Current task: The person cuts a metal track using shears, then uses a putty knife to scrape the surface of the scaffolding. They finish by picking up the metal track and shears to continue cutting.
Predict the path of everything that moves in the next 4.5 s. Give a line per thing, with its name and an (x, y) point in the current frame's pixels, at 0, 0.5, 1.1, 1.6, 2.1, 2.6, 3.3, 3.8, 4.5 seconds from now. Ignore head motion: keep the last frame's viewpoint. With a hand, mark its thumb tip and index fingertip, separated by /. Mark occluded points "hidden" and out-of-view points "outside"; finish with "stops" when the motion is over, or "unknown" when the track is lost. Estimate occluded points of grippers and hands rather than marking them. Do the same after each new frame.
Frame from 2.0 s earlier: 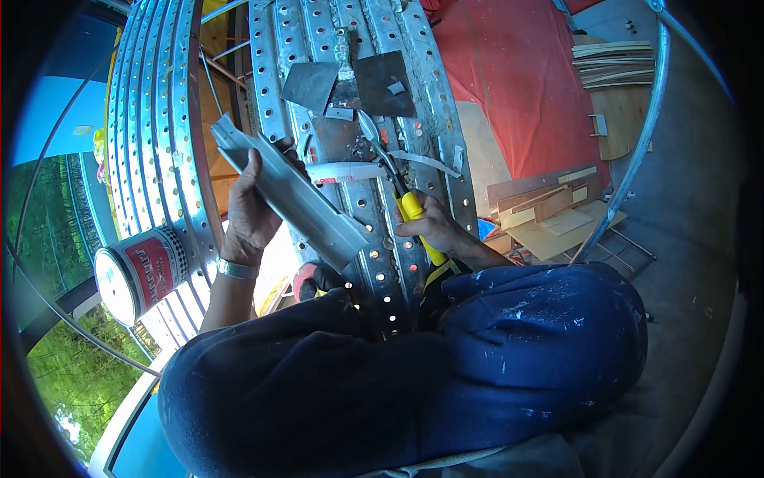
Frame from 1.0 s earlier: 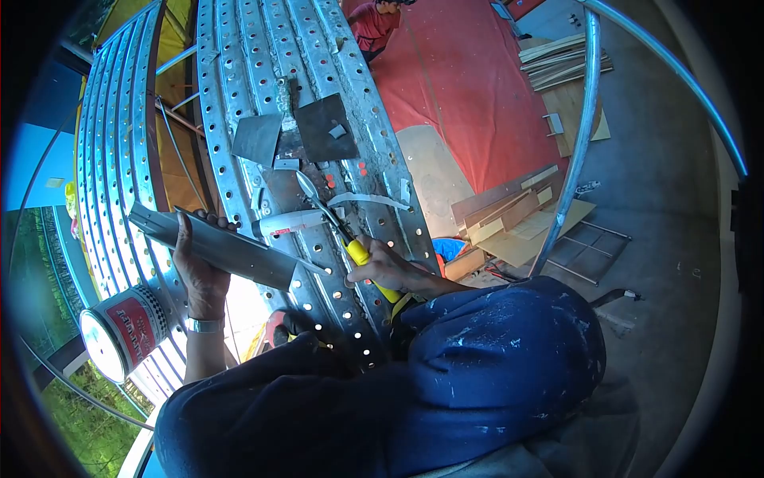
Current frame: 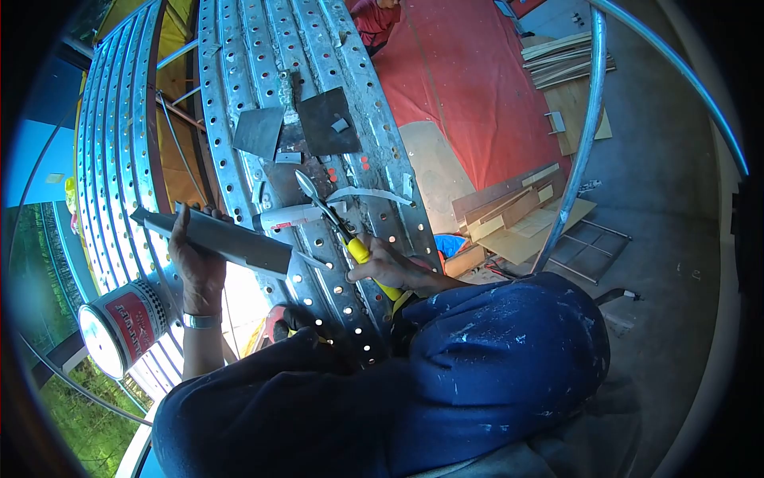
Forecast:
grey metal track: (215, 237) (216, 231) (192, 236) (185, 234) (192, 232) (192, 234) (199, 224) (198, 219) (196, 232)
yellow-handled shears: (345, 234) (345, 235) (332, 275) (331, 273) (333, 273) (332, 274) (331, 280) (333, 280) (331, 288)
left hand: (186, 208)/(198, 206) (195, 206)/(205, 206) (179, 210)/(194, 229) (171, 209)/(174, 219) (175, 204)/(183, 215) (190, 213)/(186, 205) (197, 204)/(189, 199) (186, 204)/(195, 189) (161, 204)/(188, 204)
right hand: (352, 276)/(356, 261) (352, 275)/(353, 259) (352, 310)/(343, 277) (352, 307)/(338, 265) (353, 306)/(339, 264) (353, 308)/(343, 275) (355, 315)/(344, 287) (358, 317)/(349, 296) (357, 324)/(344, 301)

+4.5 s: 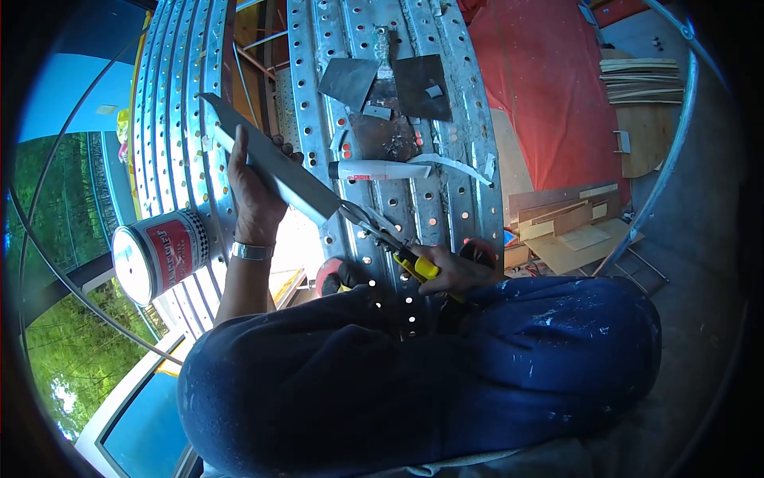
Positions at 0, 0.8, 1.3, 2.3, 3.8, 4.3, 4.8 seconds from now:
grey metal track: (272, 165) (274, 160) (272, 163) (267, 163) (307, 164) (364, 179) (408, 216)
yellow-handled shears: (400, 251) (401, 248) (403, 249) (401, 244) (428, 150) (418, 142) (418, 142)
left hand: (238, 129)/(268, 135) (276, 154)/(274, 129) (276, 138)/(269, 134) (248, 134)/(265, 123) (332, 165)/(340, 166) (375, 177)/(370, 170) (333, 135)/(350, 132)
right hand: (420, 293)/(409, 267) (421, 290)/(407, 267) (421, 291)/(405, 267) (420, 293)/(408, 271) (439, 181)/(466, 131) (388, 222)/(387, 169) (407, 237)/(385, 208)

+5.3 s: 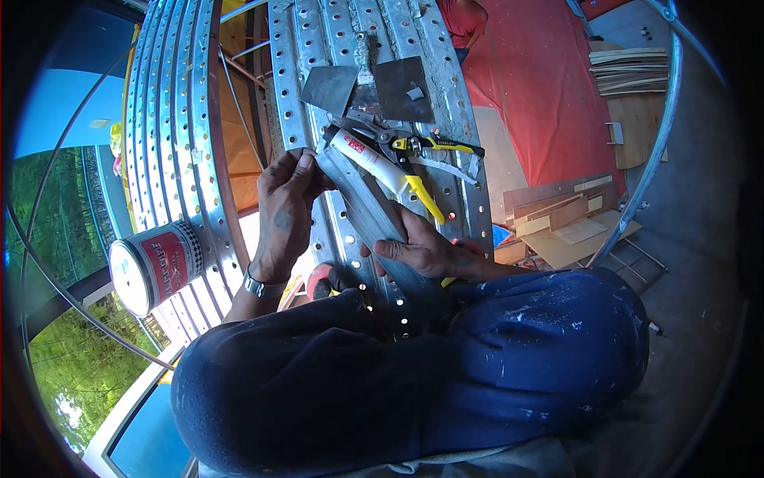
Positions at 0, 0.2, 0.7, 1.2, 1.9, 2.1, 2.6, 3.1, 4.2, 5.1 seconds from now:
grey metal track: (378, 229) (379, 229) (383, 236) (390, 247) (268, 177) (267, 175) (275, 175) (272, 171) (274, 174) (277, 176)
putty knife: (364, 78) (364, 78) (364, 78) (364, 78) (364, 78) (364, 78) (367, 65) (395, 7) (326, 143) (309, 145)
left hand: (309, 154)/(323, 159) (312, 157)/(323, 162) (321, 163)/(337, 156) (372, 217)/(381, 199) (287, 185)/(260, 164) (283, 181)/(255, 161) (292, 178)/(275, 163) (293, 176)/(271, 161) (296, 175)/(266, 164) (293, 178)/(267, 167)
right hand: (375, 245)/(365, 223) (375, 235)/(369, 221) (391, 226)/(362, 239) (391, 203)/(364, 233) (400, 44)/(367, 40) (373, 52)/(344, 53) (385, 49)/(357, 40) outside (346, 184)/(351, 155) (329, 181)/(331, 156)

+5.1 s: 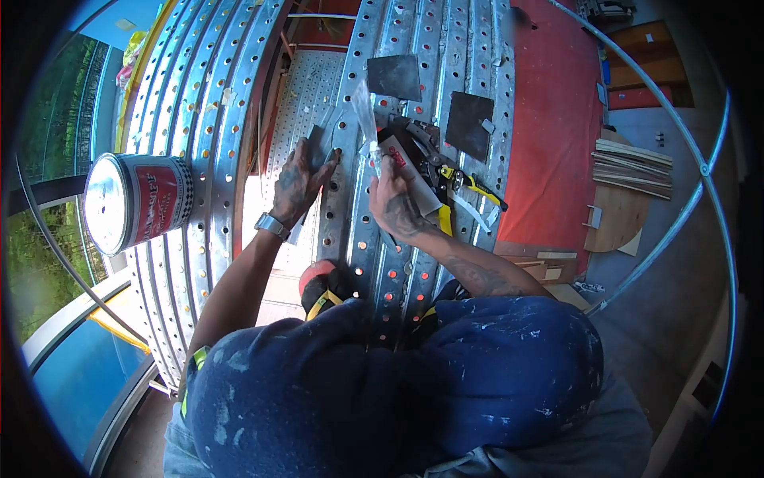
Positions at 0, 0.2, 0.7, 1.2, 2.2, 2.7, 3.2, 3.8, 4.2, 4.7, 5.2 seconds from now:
grey metal track: (315, 155) (313, 154) (314, 154) (310, 146) hidden hidden (292, 48) (270, 54) (390, 31) (374, 28) (376, 24)
putty knife: (372, 141) (364, 145) (368, 145) (464, 93) (511, 125) stops
left hand: (334, 165)/(306, 141) (333, 165)/(305, 139) (333, 166)/(304, 140) (338, 167)/(302, 132) outside (261, 33)/outside (297, 66)/(308, 47) (270, 47)/(271, 48) (417, 14)/(415, 37) outside/(381, 26) (377, 12)/(408, 23)
right hand: (371, 183)/(383, 160) (369, 188)/(379, 168) (370, 184)/(380, 164) (468, 125)/(482, 109) outside (431, 26)/(434, 7) (518, 62)/(512, 51) (490, 42)/(482, 23) outside outside outside

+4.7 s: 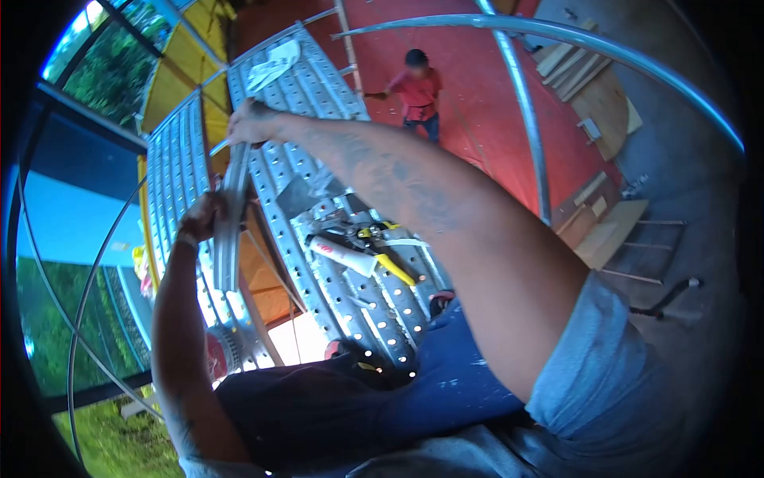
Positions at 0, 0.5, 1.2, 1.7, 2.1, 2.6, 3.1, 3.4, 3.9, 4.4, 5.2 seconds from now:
grey metal track: (232, 209) (226, 212) (230, 213) (230, 213) (231, 209) (229, 205) (236, 195) (236, 190) (221, 205) (217, 251) (215, 245)
left hand: (218, 192)/(242, 196) (218, 210)/(241, 193) (221, 215)/(241, 200) (218, 189)/(245, 193) (225, 209)/(249, 191) (223, 186)/(247, 177) (233, 191)/(238, 179) (230, 187)/(233, 179) (214, 197)/(232, 183) (224, 253)/(219, 243) (224, 243)/(213, 224)
right hand: (228, 147)/(231, 140) (224, 144)/(227, 141) (233, 147)/(233, 145) (226, 144)/(230, 143) (229, 138)/(230, 141) (221, 125)/(228, 128) (231, 119)/(243, 125) (229, 114)/(241, 120) (311, 158)/(312, 147) (297, 160)/(283, 142) (296, 157)/(285, 144)

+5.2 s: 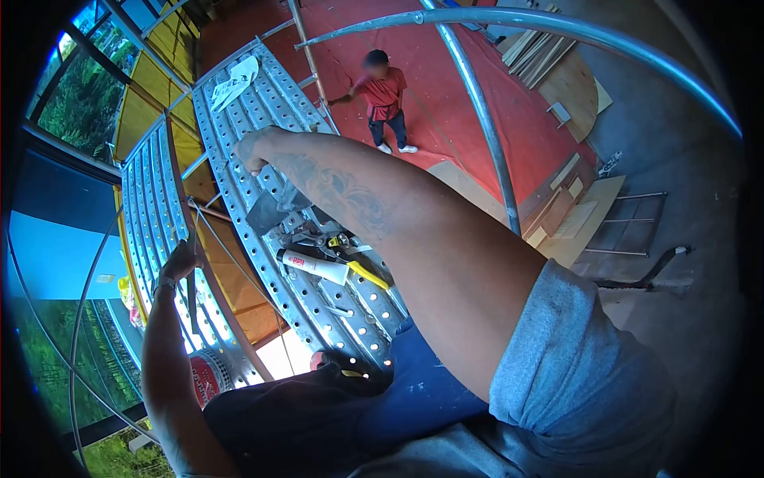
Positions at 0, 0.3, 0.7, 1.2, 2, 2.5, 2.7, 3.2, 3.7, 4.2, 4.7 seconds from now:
grey metal track: (191, 269) (182, 253) (179, 223) (179, 229) (222, 248) (241, 279) (237, 280) (236, 284) (243, 281) (246, 281) (250, 285)
yellow-handled shears: (338, 245) (338, 245) (338, 245) (338, 245) (338, 245) (337, 238) (343, 233) (352, 234) (336, 267) (338, 268) (341, 274)
left hand: (200, 266)/(188, 249) (190, 249)/(175, 221) (183, 233)/(177, 211) (182, 232)/(178, 211) (222, 255)/(218, 238) (244, 281)/(238, 274) (247, 282)/(239, 275) (239, 283)/(236, 274) (248, 282)/(244, 273) (249, 283)/(253, 271) (251, 289)/(252, 274)
right hand: (257, 175)/(246, 162) (256, 174)/(240, 158) (257, 176)/(248, 161) (255, 176)/(252, 163) (361, 293)/(358, 232) (361, 271)/(351, 223) (364, 249)/(361, 215) (374, 255)/(365, 231) (350, 299)/(352, 279) (353, 300)/(352, 275) (361, 300)/(360, 285)

